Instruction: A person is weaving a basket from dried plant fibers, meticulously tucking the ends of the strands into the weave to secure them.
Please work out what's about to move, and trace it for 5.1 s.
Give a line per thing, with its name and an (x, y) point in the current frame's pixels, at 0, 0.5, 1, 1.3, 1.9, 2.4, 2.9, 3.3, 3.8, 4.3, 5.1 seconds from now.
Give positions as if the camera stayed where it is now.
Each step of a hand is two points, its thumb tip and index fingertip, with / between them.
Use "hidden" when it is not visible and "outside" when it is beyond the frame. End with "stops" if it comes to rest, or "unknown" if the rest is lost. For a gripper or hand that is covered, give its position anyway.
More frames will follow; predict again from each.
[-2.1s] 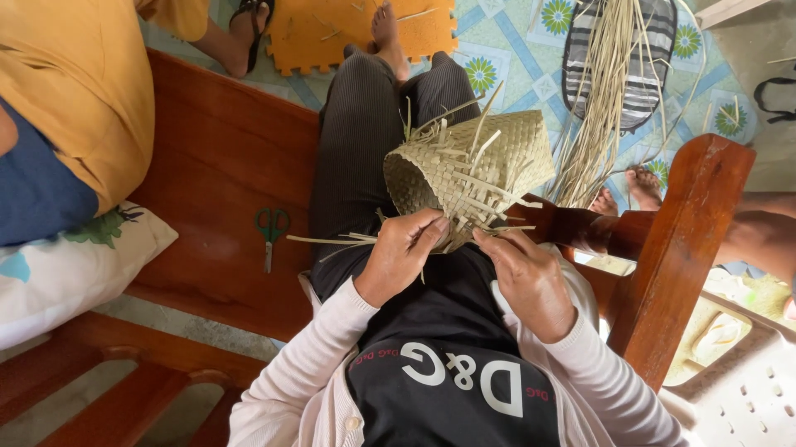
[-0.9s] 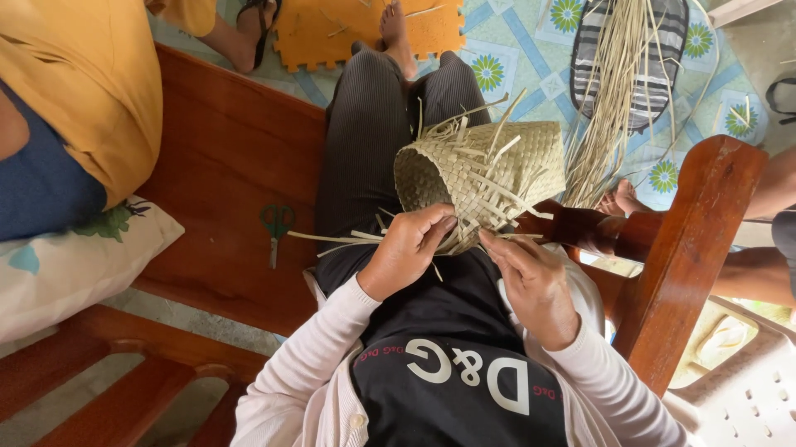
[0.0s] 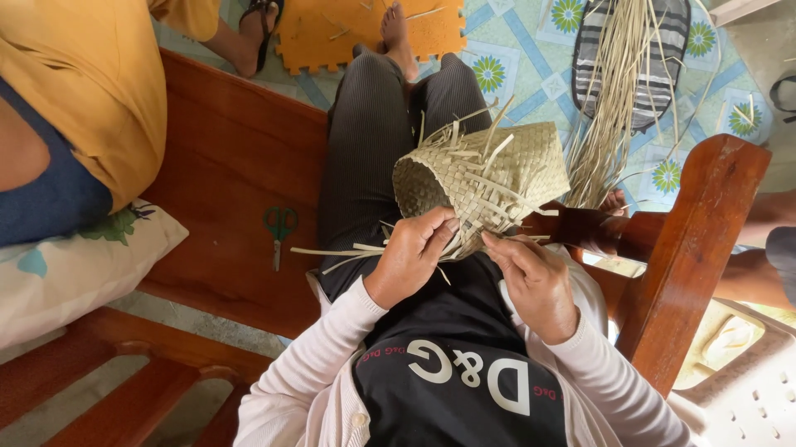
woven straw basket: (480, 180) (482, 181) (506, 174) (509, 174) (505, 173) (498, 173) (500, 174) (500, 176) (499, 171) (501, 170) (499, 165)
small metal weaving tool: hidden hidden hidden (485, 220) (479, 223) (476, 227) (473, 229) (473, 231) hidden hidden hidden
left hand: (453, 222)/(455, 235) (458, 230)/(460, 239) (463, 258)/(454, 272) (469, 208)/(483, 215) (475, 220)/(484, 226) (472, 226)/(469, 230) (471, 223)/(471, 223) (467, 224)/(468, 220) (472, 220)/(467, 223) (470, 229)/(465, 222) (464, 207)/(460, 202)
right hand: (491, 246)/(483, 234) (488, 248)/(489, 242) (504, 227)/(502, 224) (500, 233)/(504, 228) (496, 234)/(502, 230) (493, 242)/(496, 234) (490, 243)/(493, 238) (487, 246)/(490, 241) (491, 241)/(492, 234) (487, 238)/(492, 235) (485, 235)/(480, 218)

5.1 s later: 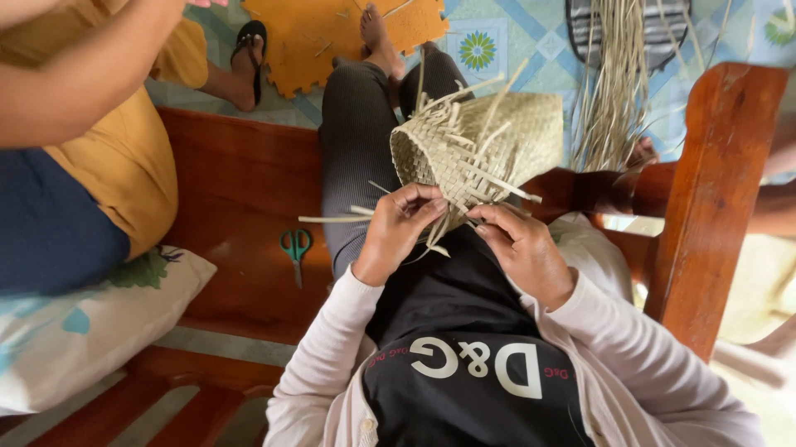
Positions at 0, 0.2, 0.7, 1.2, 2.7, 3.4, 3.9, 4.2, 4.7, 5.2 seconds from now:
woven straw basket: (476, 151) (466, 153) (456, 161) (454, 162) (468, 155) (471, 155) (464, 154) stops
left hand: (449, 201)/(447, 197) (453, 212)/(442, 226) (450, 205)/(446, 202) (439, 200)/(434, 195) (454, 219)/(438, 194) (444, 203)/(440, 216) (440, 205)/(431, 229) (444, 209)/(436, 217) (450, 215)/(432, 236) (432, 204)/(431, 219)
right hand: (477, 225)/(468, 209) (469, 225)/(465, 217) (468, 226)/(457, 211) (462, 235)/(437, 211) (474, 224)/(475, 227) (488, 231)/(471, 220) (492, 224)/(476, 218) (491, 224)/(471, 220) stops

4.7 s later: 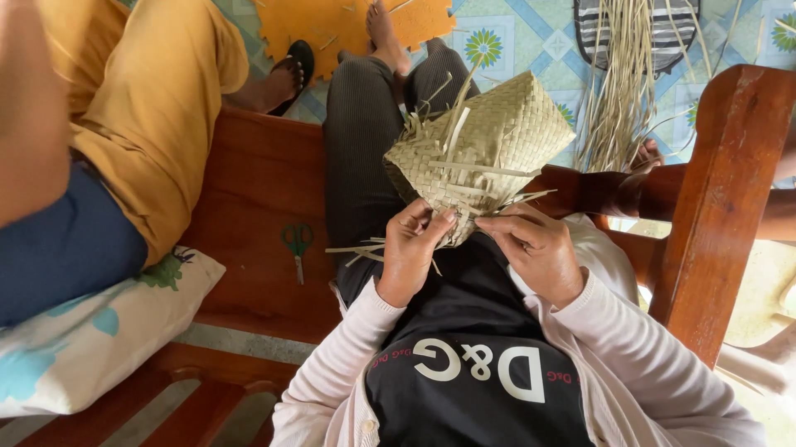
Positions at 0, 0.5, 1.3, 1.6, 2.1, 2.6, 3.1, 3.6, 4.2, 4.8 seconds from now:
left hand: (455, 211)/(436, 232) (437, 199)/(435, 215) (461, 217)/(468, 211) (464, 218)/(465, 215) (448, 222)/(451, 214) (451, 218)/(457, 206) (453, 221)/(457, 205) (459, 222)/(471, 213) (460, 217)/(474, 194) (466, 221)/(477, 216)
right hand: (489, 220)/(476, 220) (491, 223)/(480, 215) (494, 225)/(485, 222) (493, 225)/(487, 222) (489, 228)/(484, 225) (488, 230)/(483, 227) (490, 233)/(483, 229) (490, 234)/(483, 229) (498, 225)/(491, 222) (494, 222)/(494, 222)

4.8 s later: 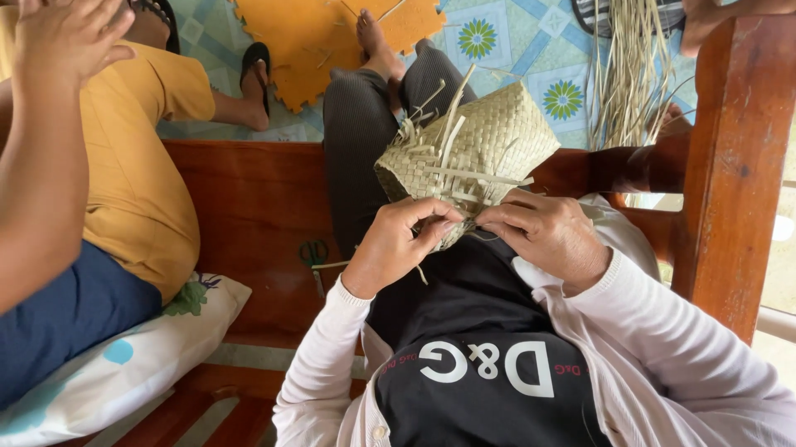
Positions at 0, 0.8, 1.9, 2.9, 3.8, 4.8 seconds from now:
left hand: (453, 222)/(462, 215) (446, 220)/(446, 221) (437, 239)/(443, 228) (441, 233)/(417, 189) (439, 230)/(417, 199) (446, 219)/(440, 194)
right hand: (485, 218)/(484, 218) (477, 223)/(473, 219) stops

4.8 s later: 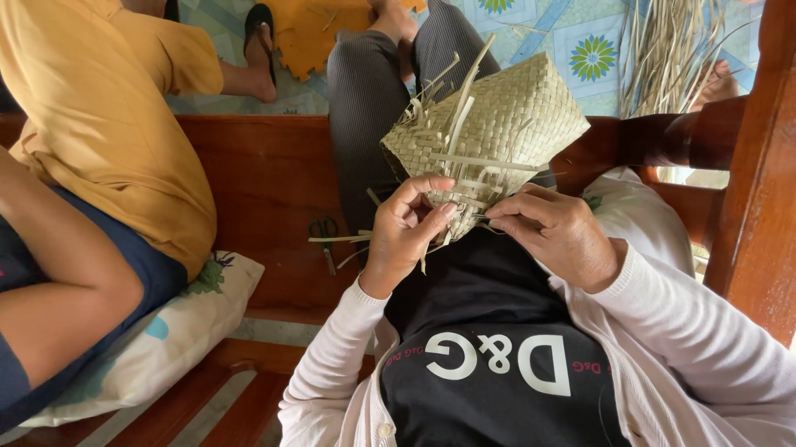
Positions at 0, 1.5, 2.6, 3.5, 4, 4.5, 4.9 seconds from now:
woven straw basket: (483, 137) (486, 138) (483, 133) (459, 152) (454, 162) (461, 158) (464, 162)
small metal weaving tool: hidden hidden (527, 218) (492, 198) hidden hidden hidden
left hand: (458, 205)/(453, 176) (459, 205)/(460, 182) (452, 201)/(456, 168) (440, 192)/(444, 155) (440, 220)/(438, 148) (447, 216)/(442, 150) (445, 224)/(443, 160)
right hand: (493, 215)/(491, 212) (496, 215)/(496, 214) (499, 205)/(499, 197) (470, 184)/(463, 188) (469, 197)/(452, 197) (485, 190)/(460, 199) (488, 204)/(464, 200)

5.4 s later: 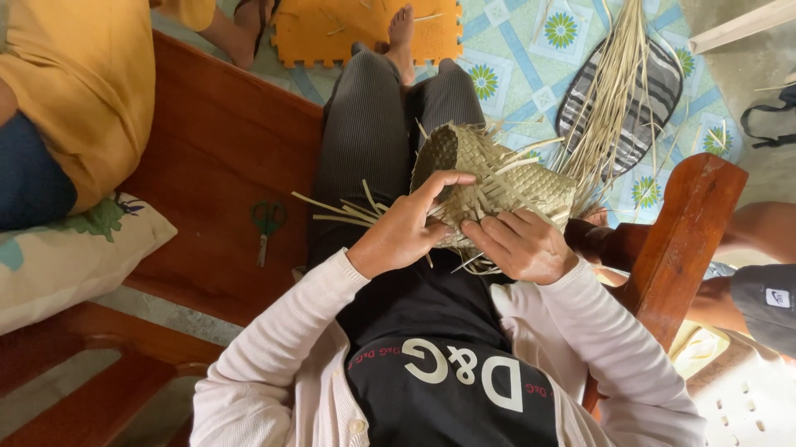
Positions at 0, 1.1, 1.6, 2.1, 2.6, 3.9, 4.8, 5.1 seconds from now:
woven straw basket: (491, 185) (491, 179) (486, 162) (491, 126) (489, 126) (492, 129) (479, 155) (489, 156)
small metal weaving tool: hidden (486, 223) (518, 238) (534, 242) (533, 238) (521, 230) (507, 208) (506, 208)
left hand: (449, 228)/(476, 170) (451, 207)/(435, 168) (465, 216)/(454, 211) (476, 237)/(467, 189) (483, 233)/(469, 184) (474, 239)/(464, 197) (475, 230)/(447, 195) (472, 219)/(461, 201)
right hand: (478, 227)/(467, 221) (479, 209)/(475, 207) (496, 227)/(497, 222) (504, 226)/(510, 225) (506, 224)/(511, 223) (505, 227)/(510, 222) (492, 219)/(489, 216) (491, 215)/(487, 212)

